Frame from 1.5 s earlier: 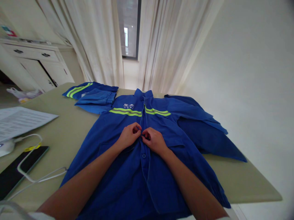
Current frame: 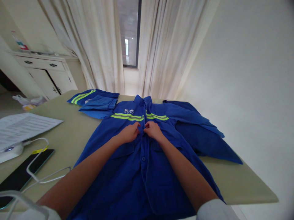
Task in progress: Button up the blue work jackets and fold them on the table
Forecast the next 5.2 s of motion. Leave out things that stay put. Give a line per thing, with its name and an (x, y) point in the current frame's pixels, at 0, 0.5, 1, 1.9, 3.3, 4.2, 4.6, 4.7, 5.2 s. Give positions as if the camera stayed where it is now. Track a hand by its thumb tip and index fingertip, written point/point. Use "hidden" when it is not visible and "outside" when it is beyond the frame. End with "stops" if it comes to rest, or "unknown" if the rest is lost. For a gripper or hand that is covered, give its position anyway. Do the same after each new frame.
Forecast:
blue work jacket with buttons and reflective stripes: (143, 148) (143, 147) (143, 147) (144, 148) (143, 147) (143, 147) (145, 164) (146, 167) (144, 160)
left hand: (137, 133)/(142, 129) (141, 127)/(143, 127) (141, 124)/(143, 124) (142, 124)/(143, 124) (142, 122)/(140, 119) (139, 121)/(139, 118) (138, 135)/(135, 129) (136, 133)/(135, 130) (137, 124)/(139, 125)
right hand: (145, 130)/(144, 128) (146, 130)/(144, 126) (145, 129)/(142, 125) (144, 125)/(142, 123) (143, 123)/(140, 126) (141, 124)/(141, 121) (142, 136)/(141, 134) (141, 133)/(143, 134) (144, 123)/(142, 120)

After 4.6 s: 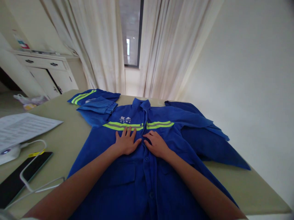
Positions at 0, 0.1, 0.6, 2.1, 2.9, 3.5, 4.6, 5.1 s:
left hand: (140, 137)/(137, 130) (138, 135)/(136, 131) (139, 125)/(141, 126) (140, 124)/(141, 123) (139, 123)/(141, 123) (141, 122)/(142, 122) (144, 121)/(142, 120) (143, 123)/(140, 120)
right hand: (144, 139)/(142, 136) (143, 135)/(145, 136) (146, 124)/(144, 121) (143, 124)/(142, 124) (144, 123)/(142, 123) stops

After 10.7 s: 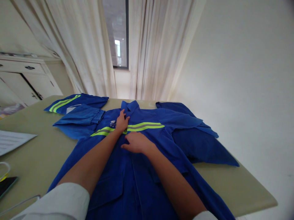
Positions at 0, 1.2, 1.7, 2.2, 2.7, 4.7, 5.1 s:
blue work jacket with buttons and reflective stripes: (133, 166) (130, 161) (130, 158) (130, 159) (130, 160) (129, 161) (128, 161)
left hand: (128, 117)/(124, 110) (127, 109)/(124, 107) (122, 108)/(122, 106) (114, 120)/(123, 121) (128, 126)/(130, 118) (122, 121)/(120, 114) (133, 125)/(131, 116)
right hand: (121, 147)/(126, 143) (136, 114)/(139, 107) (138, 112)/(138, 108) (148, 119)/(138, 118) (131, 119)/(130, 124) (177, 113)/(185, 112) (187, 119)/(199, 120)

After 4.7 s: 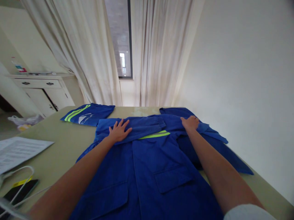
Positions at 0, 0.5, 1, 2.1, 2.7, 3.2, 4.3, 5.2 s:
blue work jacket with buttons and reflective stripes: (136, 168) (134, 168) (135, 169) (135, 168) (134, 168) (135, 167) (128, 167) (124, 217)
left hand: (127, 128)/(126, 122) (138, 131)/(136, 123) (110, 123)/(119, 118) (106, 128)/(100, 120) (102, 126)/(99, 123) (110, 126)/(106, 128) (102, 175)/(96, 159) outside
right hand: (181, 118)/(189, 117) (192, 124)/(204, 124) (147, 135)/(138, 128) (155, 121)/(156, 115) (158, 120)/(158, 121) (159, 121)/(165, 120) (155, 185)/(149, 158) outside/(191, 219)

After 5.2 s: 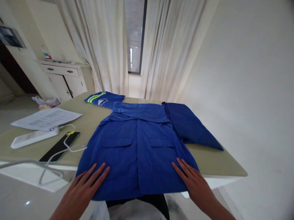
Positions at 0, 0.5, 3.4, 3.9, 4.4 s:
blue work jacket with buttons and reflective stripes: (138, 147) (140, 122) (185, 124) (189, 122) (189, 122)
left hand: (87, 189)/(108, 170) (95, 128)/(94, 121) (191, 138)/(188, 138) (126, 108)/(124, 104) (116, 107)/(119, 108)
right hand: (191, 179)/(174, 162) (199, 132)/(197, 129) (182, 108)/(186, 110) (154, 134)/(152, 125) (147, 143)/(146, 133)

